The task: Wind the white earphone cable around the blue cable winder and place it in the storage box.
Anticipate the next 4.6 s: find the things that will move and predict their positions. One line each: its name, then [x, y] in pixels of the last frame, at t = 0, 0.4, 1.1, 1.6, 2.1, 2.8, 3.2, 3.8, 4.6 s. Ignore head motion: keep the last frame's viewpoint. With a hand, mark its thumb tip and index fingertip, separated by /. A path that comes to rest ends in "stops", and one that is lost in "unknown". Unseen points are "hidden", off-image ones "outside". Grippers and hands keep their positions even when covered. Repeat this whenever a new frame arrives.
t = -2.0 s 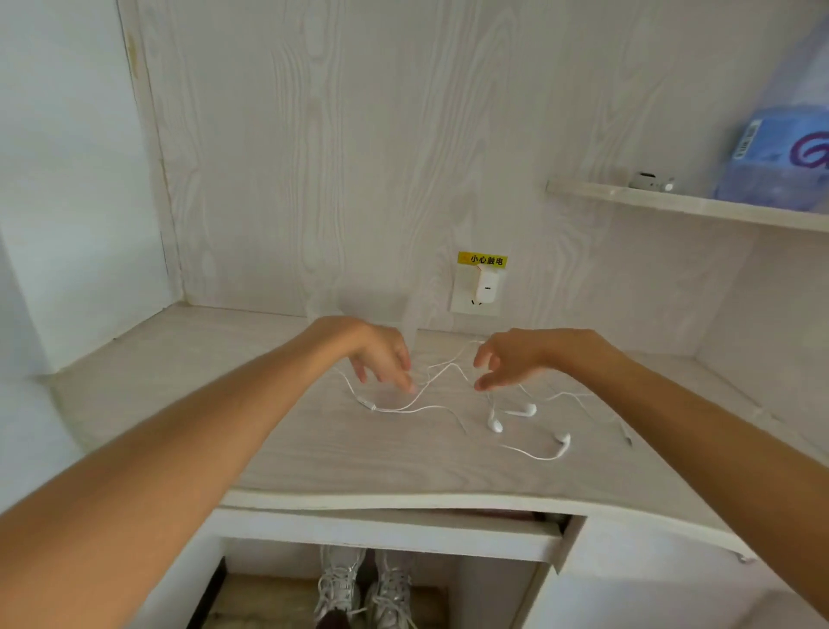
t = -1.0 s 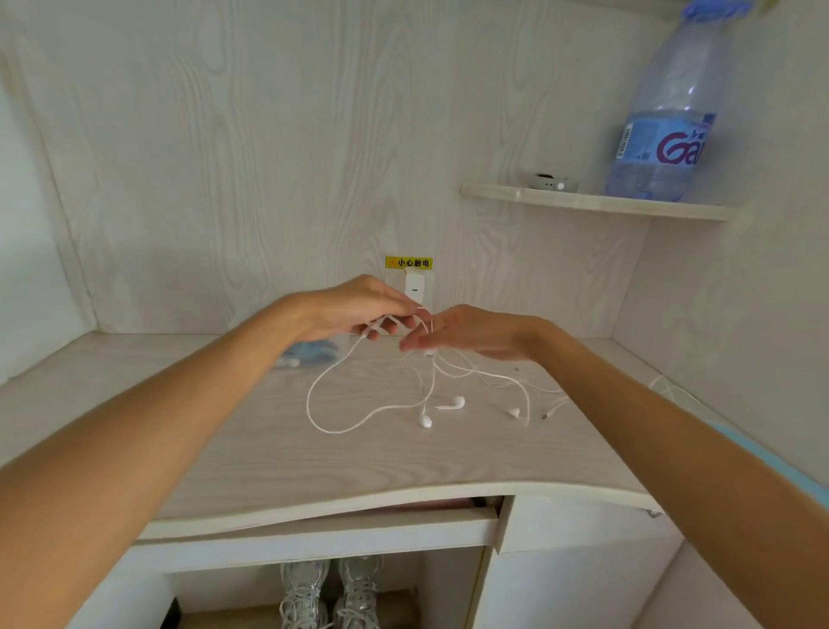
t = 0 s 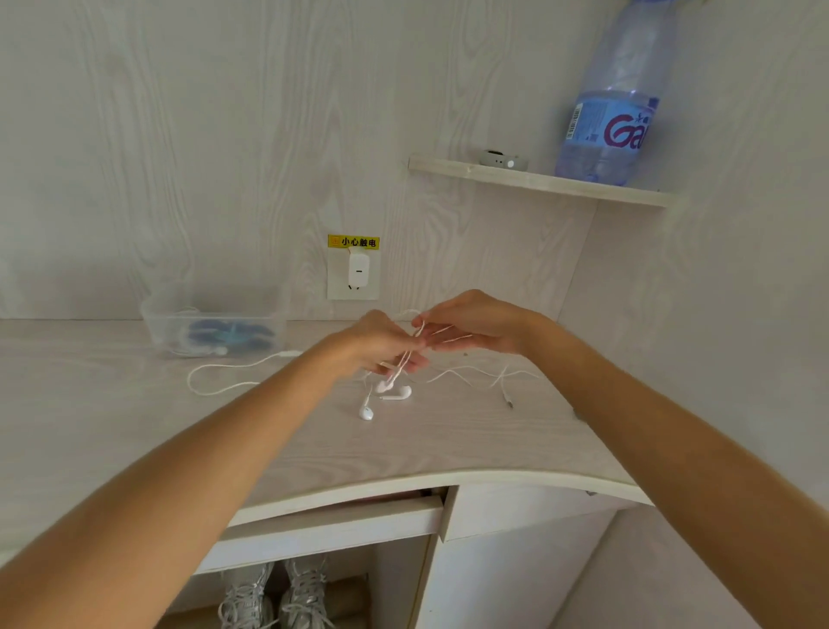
white wired earphones: [402, 359] [382, 329] [444, 360] [384, 361] [319, 363] [320, 354] [328, 359] [336, 348] [328, 365]
blue cable winder: [583, 412] [583, 412] [583, 412] [479, 355] [314, 343] [287, 321] [293, 328] [295, 319] [307, 334]
left hand: [430, 344]/[424, 356] [374, 330]/[368, 309] [465, 370]/[470, 371] [394, 322]/[402, 357] [323, 337]/[329, 362] [290, 312]/[308, 329] [299, 320]/[312, 339] [299, 316]/[308, 313] [313, 329]/[324, 335]
right hand: [423, 318]/[413, 327] [483, 373]/[481, 378] [556, 387]/[539, 374] [476, 363]/[480, 342] [319, 343]/[312, 312] [331, 315]/[325, 328] [318, 322]/[311, 332] [342, 296]/[336, 291] [324, 316]/[305, 313]

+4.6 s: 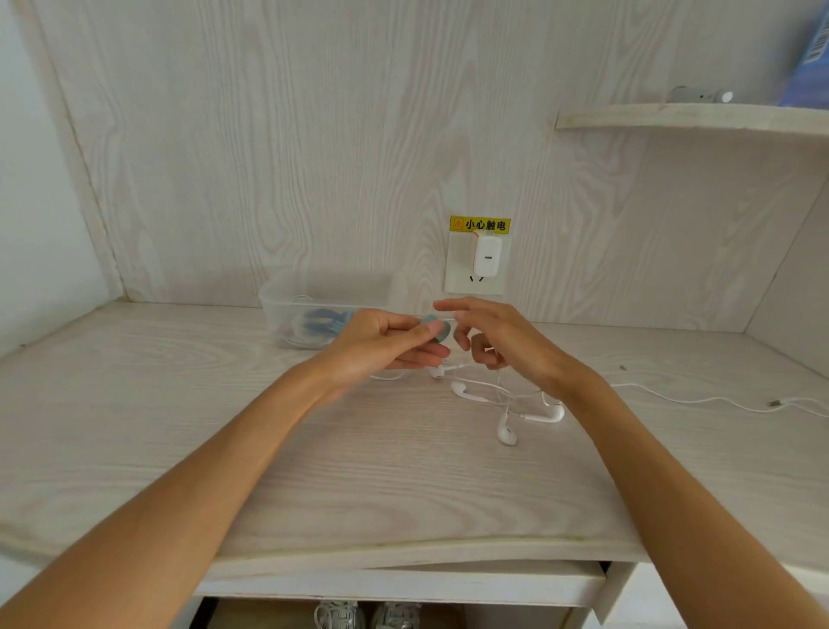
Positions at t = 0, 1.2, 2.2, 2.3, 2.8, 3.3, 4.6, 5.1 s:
white wired earphones: [456, 368] [462, 369] [443, 342] [438, 340] [439, 357] [459, 364] [456, 368] [456, 373]
blue cable winder: [437, 328] [441, 343] [427, 282] [414, 280] [435, 314] [446, 340] [441, 323] [461, 336]
left hand: [442, 323]/[452, 331] [441, 362]/[461, 354] [428, 301]/[452, 288] [420, 300]/[439, 286] [441, 330]/[460, 309] [450, 352]/[468, 338] [448, 339]/[465, 318] [457, 347]/[490, 339]
right hand: [453, 308]/[428, 304] [443, 361]/[424, 326] [429, 313]/[421, 336] [431, 317]/[417, 335] [447, 320]/[452, 348] [450, 313]/[469, 339] [454, 313]/[452, 338] [464, 280]/[483, 325]

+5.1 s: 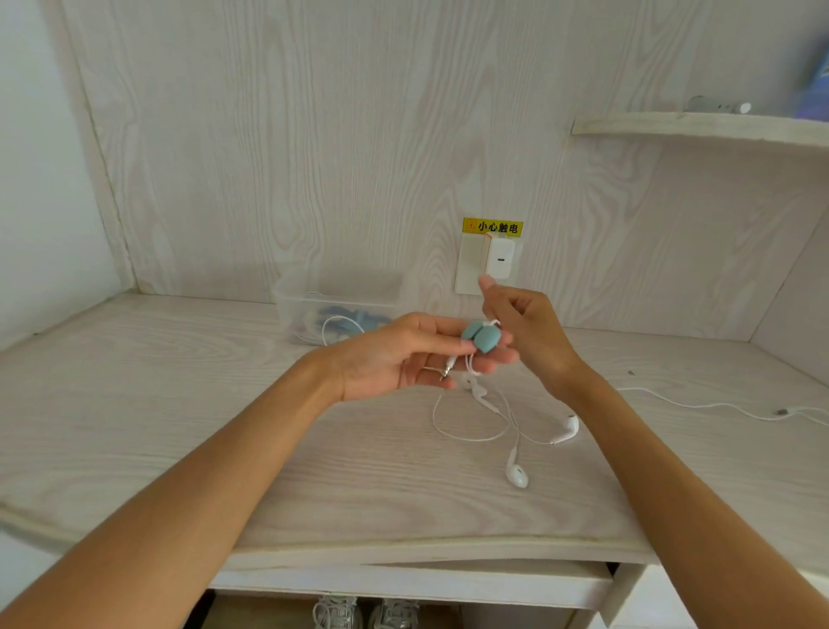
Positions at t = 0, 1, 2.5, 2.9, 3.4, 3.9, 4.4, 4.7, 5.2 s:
white wired earphones: [471, 372] [465, 364] [477, 353] [480, 358] [436, 320] [455, 344] [478, 343] [478, 340] [464, 303]
blue cable winder: [482, 336] [451, 320] [437, 311] [465, 334] [431, 282] [429, 305] [458, 335] [461, 346] [431, 279]
left hand: [475, 347]/[507, 340] [462, 337]/[474, 319] [447, 327]/[454, 307] [465, 344]/[486, 327] [434, 300]/[450, 281] [446, 345]/[450, 305] [461, 344]/[479, 331] [462, 355]/[485, 349] [433, 300]/[460, 284]
right hand: [480, 282]/[499, 326] [466, 310]/[465, 348] [481, 292]/[490, 321] [495, 283]/[477, 302] [429, 335]/[408, 320] [449, 336]/[437, 357] [493, 286]/[484, 310] [482, 293]/[482, 320] [474, 306]/[488, 341]

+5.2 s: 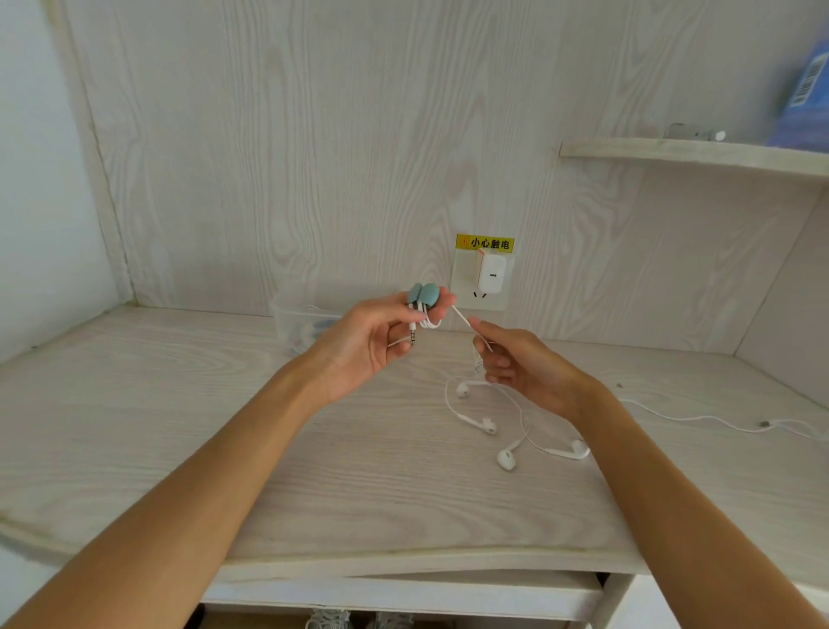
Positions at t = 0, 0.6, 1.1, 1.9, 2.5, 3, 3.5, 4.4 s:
white wired earphones: [456, 318] [482, 322] [475, 315] [461, 335] [417, 328] [437, 329] [455, 343] [421, 335]
blue cable winder: [424, 296] [405, 307] [413, 313] [420, 327] [405, 284] [427, 319] [448, 347] [422, 307]
left hand: [426, 316]/[452, 300] [414, 313]/[427, 305] [419, 318]/[433, 313] [421, 339]/[435, 327] [417, 299]/[428, 281] [438, 336]/[449, 315] [455, 365]/[467, 336] [415, 341]/[441, 307]
right hand: [466, 321]/[479, 355] [498, 319]/[501, 330] [490, 296]/[489, 296] [454, 322]/[445, 350] [417, 326]/[420, 365] [445, 312]/[443, 340] [451, 301]/[460, 332] [431, 335]/[430, 365]

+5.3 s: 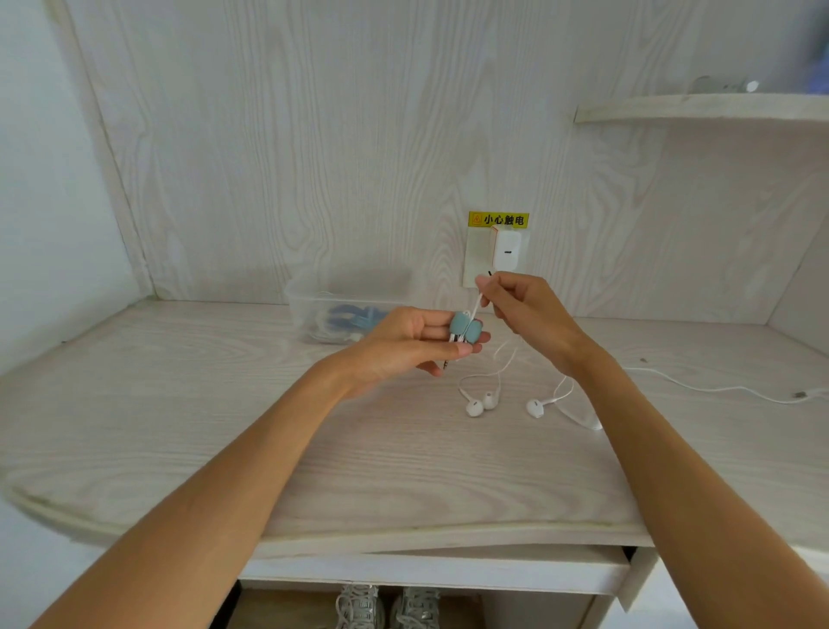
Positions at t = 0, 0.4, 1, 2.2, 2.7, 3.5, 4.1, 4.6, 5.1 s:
white wired earphones: [470, 327] [461, 328] [435, 326] [419, 298] [451, 322] [460, 368] [456, 359] [443, 338] [442, 295]
blue cable winder: [465, 328] [456, 301] [437, 303] [413, 276] [442, 313] [467, 354] [459, 340] [437, 322] [444, 304]
left hand: [470, 347]/[483, 318] [467, 322]/[480, 299] [447, 335]/[455, 304] [426, 290]/[432, 269] [455, 333]/[461, 314] [466, 373]/[486, 372] [455, 359]/[477, 356] [452, 338]/[461, 330] [435, 303]/[454, 303]
right hand: [477, 276]/[480, 308] [458, 304]/[449, 329] [448, 314]/[446, 344] [438, 317]/[454, 353] [446, 318]/[465, 343] [450, 335]/[446, 328] [477, 336]/[469, 331] [469, 281]/[463, 280] [430, 307]/[449, 297]

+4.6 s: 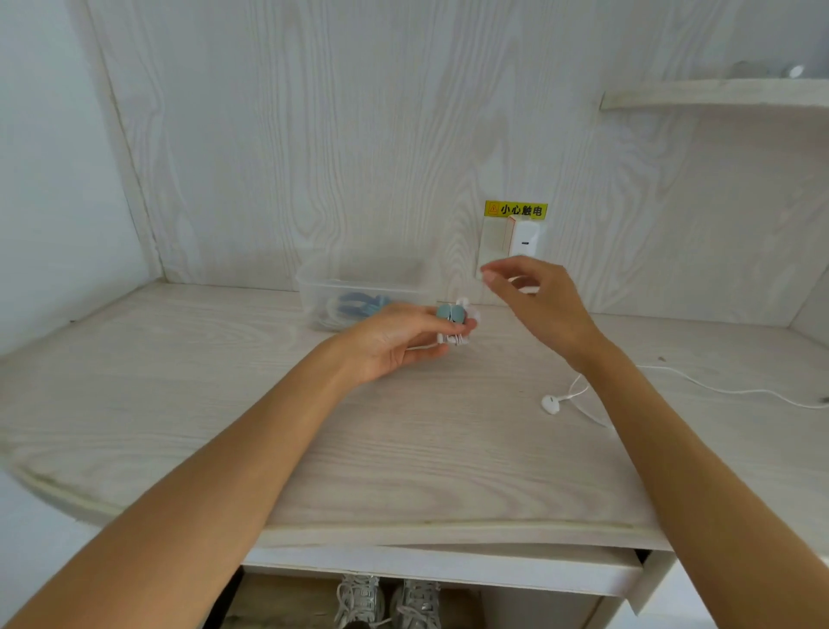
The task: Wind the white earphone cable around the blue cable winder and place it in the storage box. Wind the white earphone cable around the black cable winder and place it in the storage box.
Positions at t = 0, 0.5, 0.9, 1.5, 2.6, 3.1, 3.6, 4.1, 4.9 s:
white wired earphones: [456, 329] [456, 286] [467, 295] [471, 268] [357, 317] stops
white wired earphones: [569, 398] [569, 398] [569, 398] [569, 398] [569, 398] [569, 397] [573, 365] [607, 379] [631, 376]
blue cable winder: [451, 313] [458, 295] [468, 298] [475, 261] hidden hidden hidden hidden hidden
black cable winder: hidden hidden hidden hidden hidden outside outside outside [586, 338]
left hand: [466, 330]/[475, 322] [449, 293]/[468, 294] [458, 295]/[483, 296] [441, 249]/[443, 220] [435, 260]/[425, 269] [565, 376]/[544, 402] [505, 359]/[511, 327] [543, 356]/[563, 359] [610, 329]/[619, 345]
right hand: [485, 271]/[478, 270] [444, 297]/[464, 288] [462, 306]/[474, 298] [474, 276]/[474, 261] [559, 325]/[534, 329] [580, 389]/[547, 365] [678, 371]/[654, 367] outside [657, 335]/[640, 293]

